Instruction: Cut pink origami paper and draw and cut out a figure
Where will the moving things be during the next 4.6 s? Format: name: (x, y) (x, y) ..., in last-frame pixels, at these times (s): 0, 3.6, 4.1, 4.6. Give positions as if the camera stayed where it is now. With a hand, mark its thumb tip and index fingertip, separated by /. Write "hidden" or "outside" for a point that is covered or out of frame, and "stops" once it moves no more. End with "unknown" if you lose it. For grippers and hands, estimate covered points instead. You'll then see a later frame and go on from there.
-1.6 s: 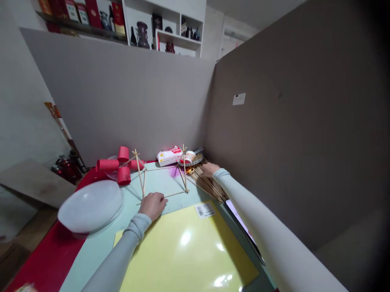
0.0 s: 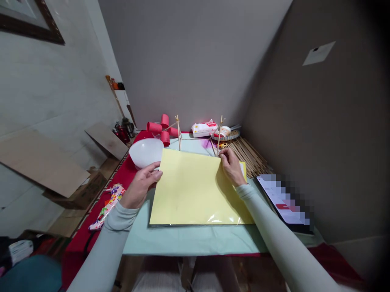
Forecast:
origami paper pad with cartoon cover: (196, 188) (185, 202) (209, 196) (222, 193)
clear plastic sleeve: (199, 188) (193, 201) (219, 196) (226, 191)
right hand: (219, 153)/(218, 155) (244, 211)/(229, 210) (247, 207)/(244, 202) (248, 201)/(244, 191)

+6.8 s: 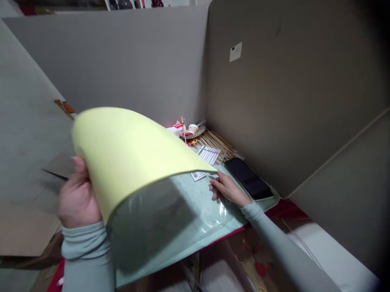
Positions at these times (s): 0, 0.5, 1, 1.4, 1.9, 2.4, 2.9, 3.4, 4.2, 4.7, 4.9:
origami paper pad with cartoon cover: (137, 154) (168, 207) (168, 207) (170, 211) (173, 207) (166, 210) (164, 214) (163, 214) (168, 211) (172, 206) (163, 204)
clear plastic sleeve: (174, 219) (191, 239) stops
left hand: (97, 164)/(121, 161) (142, 204)/(142, 200) (142, 202)/(144, 196) (145, 208)/(143, 198) (140, 206)/(144, 198) (139, 208)/(144, 197) (139, 209)/(140, 198) (138, 210)/(138, 200) (137, 225)/(147, 201) (134, 228)/(148, 207) (125, 223)/(135, 208)
right hand: (210, 181)/(208, 178) (208, 180)/(206, 173) (204, 182)/(203, 172) (203, 185)/(202, 174) (208, 182)/(207, 171) (172, 181)/(162, 170) (164, 183)/(153, 177) (170, 182)/(156, 178) (173, 186)/(165, 185) (180, 178)/(173, 172) (185, 171)/(186, 170)

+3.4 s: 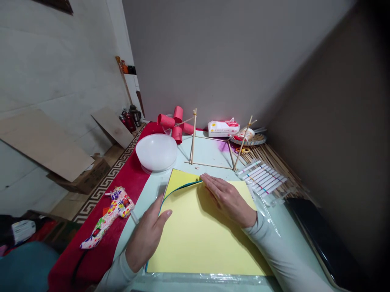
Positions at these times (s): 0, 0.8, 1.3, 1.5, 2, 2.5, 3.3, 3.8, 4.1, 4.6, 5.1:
origami paper pad with cartoon cover: (198, 227) (209, 232) (219, 231) (218, 231) (206, 223) (202, 222) (214, 201) (224, 197) (209, 213) (213, 208) (234, 186)
pink paper sheet: hidden hidden hidden hidden hidden hidden (198, 234) (198, 234) (207, 260) (212, 248) (209, 232)
left hand: (172, 208)/(170, 191) (166, 224)/(187, 204) (167, 232)/(193, 218) (166, 231)/(181, 216) (160, 219)/(177, 218) (153, 217)/(172, 207) (152, 207)/(157, 194) (201, 278)/(208, 237) (196, 275)/(199, 244) (197, 269)/(204, 238) (197, 266)/(206, 246)
right hand: (213, 190)/(199, 178) (218, 199)/(211, 194) (232, 194)/(224, 182) (254, 196)/(251, 192) (251, 249)/(247, 254) (248, 279)/(236, 233) (265, 227)/(263, 238) (279, 228)/(271, 227) (251, 269)/(232, 253) (271, 246)/(256, 233) (297, 213)/(285, 206)

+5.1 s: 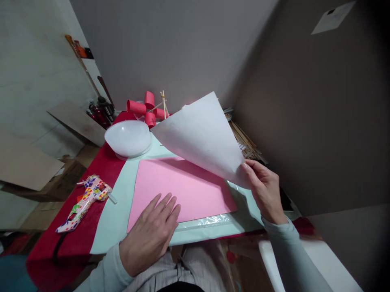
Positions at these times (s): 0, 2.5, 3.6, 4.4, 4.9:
origami paper pad with cartoon cover: (198, 154) (178, 169) stops
pink paper sheet: (180, 193) (180, 160) (174, 185) (172, 189) (179, 183)
left hand: (174, 221)/(181, 206) (145, 190)/(166, 176) (138, 187)/(133, 186) (130, 194)/(134, 188) unknown
right hand: (242, 164)/(238, 163) (223, 216)/(228, 180) (220, 178)/(219, 183) (215, 183)/(208, 181) (217, 185)/(209, 182)

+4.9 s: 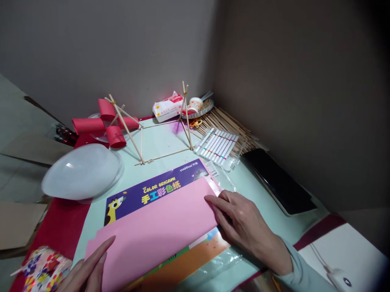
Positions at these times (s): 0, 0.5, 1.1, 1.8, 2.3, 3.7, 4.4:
pink paper sheet: (158, 230) (158, 232) (164, 227) (162, 227) (166, 226) (150, 241) (162, 234)
right hand: (215, 207)/(204, 202) (216, 206)/(206, 201) (216, 207)/(207, 198) (213, 207)/(209, 194) outside/(148, 270) (197, 201)/(190, 181) (198, 195)/(199, 191)

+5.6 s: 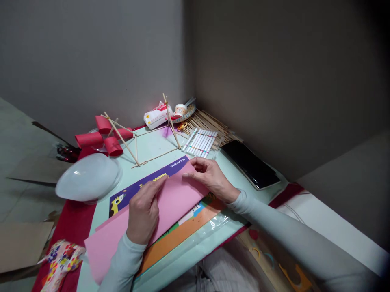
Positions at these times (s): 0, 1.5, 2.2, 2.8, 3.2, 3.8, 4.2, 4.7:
pink paper sheet: (155, 215) (158, 215) (159, 213) (159, 217) (150, 230) (159, 212) (174, 207) (168, 209)
left hand: (155, 189)/(167, 178) (167, 213)/(167, 193) (133, 243)/(124, 219) (120, 221)/(124, 218) (88, 233)/(88, 222) (117, 206)/(124, 208) (134, 223)/(140, 203) (150, 266)/(133, 232)
right hand: (181, 175)/(184, 171) (186, 198)/(177, 183) (186, 197)/(178, 182) (169, 193)/(170, 190) (188, 192)/(181, 200) (174, 191)/(170, 189) (160, 233)/(146, 227) (162, 232)/(144, 222)

